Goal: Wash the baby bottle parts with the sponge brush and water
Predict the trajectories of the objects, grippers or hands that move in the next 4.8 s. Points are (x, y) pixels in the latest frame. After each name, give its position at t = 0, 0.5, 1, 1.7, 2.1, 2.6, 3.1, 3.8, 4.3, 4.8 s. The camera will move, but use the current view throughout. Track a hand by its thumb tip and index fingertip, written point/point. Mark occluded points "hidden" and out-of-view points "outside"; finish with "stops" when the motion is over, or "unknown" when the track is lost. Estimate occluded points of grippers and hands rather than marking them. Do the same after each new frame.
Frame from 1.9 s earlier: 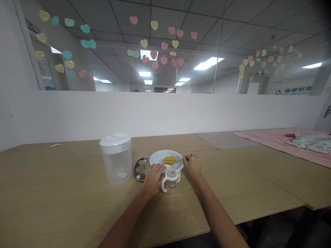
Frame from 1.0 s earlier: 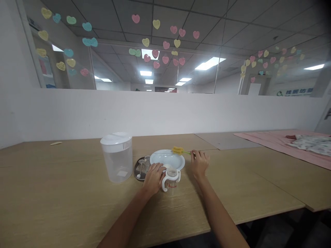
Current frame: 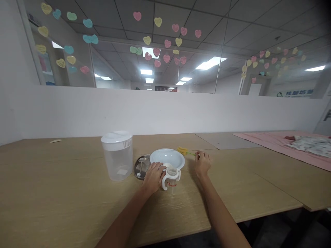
yellow sponge brush with green handle: (187, 152) (185, 149) (177, 153) (180, 149) (177, 153) (177, 154) (172, 159) (175, 158) stops
white screw collar with nipple: hidden hidden hidden (166, 165) (165, 163) (163, 161) (161, 158) (143, 160) (144, 162) (147, 163)
left hand: (165, 172)/(167, 169) (165, 172)/(167, 169) (162, 160)/(164, 156) (164, 153)/(166, 151) unknown
right hand: (198, 153)/(197, 154) (197, 152)/(196, 152) (191, 153)/(190, 154) (196, 151)/(194, 153) (192, 153)/(191, 154) (194, 153)/(192, 154) (189, 155)/(188, 156) (192, 155)/(190, 156) stops

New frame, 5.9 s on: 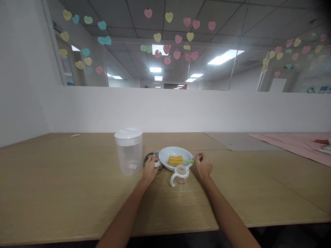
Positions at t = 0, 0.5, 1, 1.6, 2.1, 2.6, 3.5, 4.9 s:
yellow sponge brush with green handle: (182, 161) (180, 161) (180, 160) (179, 161) (178, 160) (178, 158) (191, 151) (197, 146)
clear baby bottle with white handles: (180, 175) (180, 175) (180, 175) (180, 175) (180, 175) (181, 174) (167, 149) (164, 150)
left hand: (159, 167)/(159, 162) (157, 162)/(160, 162) (157, 163)/(160, 162) (155, 163)/(158, 161) (157, 158)/(156, 152) (185, 179)/(179, 160) (172, 151)/(167, 141) (167, 152)/(164, 143)
right hand: (199, 156)/(198, 156) (198, 155)/(197, 154) (195, 152)/(197, 157) (199, 155)/(204, 146) (199, 155)/(209, 145) (196, 151)/(197, 159) (206, 150)/(201, 159) (200, 156)/(201, 159)

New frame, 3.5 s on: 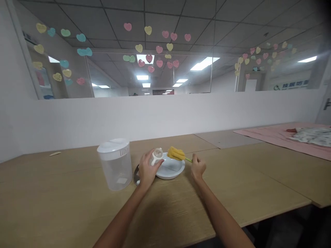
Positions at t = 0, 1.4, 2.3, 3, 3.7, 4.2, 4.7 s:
yellow sponge brush with green handle: (182, 156) (187, 151) hidden hidden hidden hidden hidden
clear baby bottle with white handles: (156, 158) (154, 159) (166, 180) (172, 185) stops
clear bottle straw with disc and white weight: (141, 175) (141, 175) (141, 175) hidden hidden (144, 170) (145, 166)
thin wire straw brush: hidden (161, 166) (161, 166) (161, 166) (161, 166) (161, 170) (169, 166)
left hand: (161, 160)/(155, 150) (156, 162)/(152, 152) (171, 185)/(165, 170) (147, 173)/(147, 175) (149, 176)/(146, 177) (145, 172)/(144, 174) (147, 170)/(147, 164)
right hand: (195, 154)/(192, 164) (191, 160)/(193, 163) (184, 167)/(185, 168) (176, 161)/(176, 166) (173, 171)/(179, 179) (169, 174)/(173, 179) (174, 166)/(170, 166)

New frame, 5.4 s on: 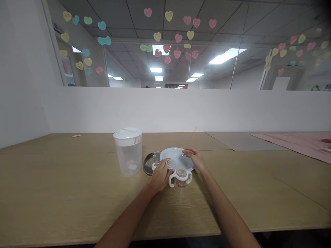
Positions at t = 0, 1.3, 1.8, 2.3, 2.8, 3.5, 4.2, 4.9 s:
clear bottle straw with disc and white weight: (168, 163) (173, 160) (173, 161) (172, 161) (172, 162) (171, 162) (174, 162) (175, 161)
thin wire straw brush: (190, 141) (183, 148) (182, 149) (180, 153) stops
left hand: (172, 169)/(172, 161) (173, 172)/(177, 163) (174, 173)/(177, 163) (173, 173)/(177, 164) (175, 176)/(179, 165) (174, 166)/(177, 162) (175, 162)/(177, 161) (175, 162)/(177, 163)
right hand: (183, 152)/(184, 150) (177, 155)/(176, 152) (176, 158)/(175, 156) (181, 151)/(179, 149) (181, 151)/(185, 152) (182, 151)/(186, 153) (193, 148)/(190, 153) (179, 158)/(176, 158)

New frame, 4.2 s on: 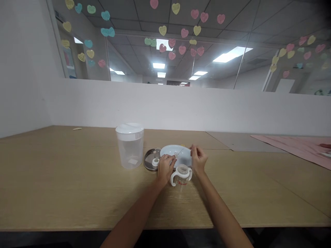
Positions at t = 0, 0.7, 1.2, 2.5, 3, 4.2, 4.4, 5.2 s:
thin wire straw brush: (183, 150) (181, 151) (179, 149) (180, 153) (179, 152) (189, 154) (191, 152) (184, 150)
right hand: (193, 145)/(190, 150) (179, 155)/(176, 155) (177, 156)/(175, 156) (178, 154)/(176, 153) (175, 154)/(174, 154) (198, 152)/(194, 154) (202, 149)/(199, 151) (191, 145)/(190, 146)

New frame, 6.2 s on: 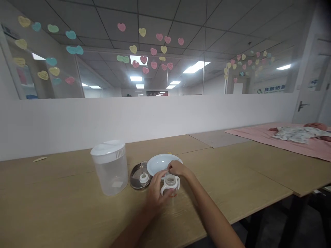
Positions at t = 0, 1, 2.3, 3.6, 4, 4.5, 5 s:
clear baby bottle with white handles: (170, 185) (164, 190) (164, 190) (165, 187) stops
white screw collar with nipple: (144, 178) (144, 175) (149, 168) (169, 172) (167, 178) (171, 173) (167, 175)
clear bottle straw with disc and white weight: (161, 165) (164, 155) hidden hidden hidden hidden hidden
left hand: (171, 188)/(168, 174) (147, 175)/(146, 167) (146, 167)/(145, 164) (167, 186)/(163, 169) (169, 190)/(166, 172) (169, 191)/(162, 170) (168, 191)/(160, 168)
right hand: (171, 172)/(168, 175) (165, 150)/(163, 149) (164, 174)/(166, 158) (161, 175)/(167, 167) (161, 180)/(163, 171) (167, 175)/(171, 158) (162, 178)/(165, 166)

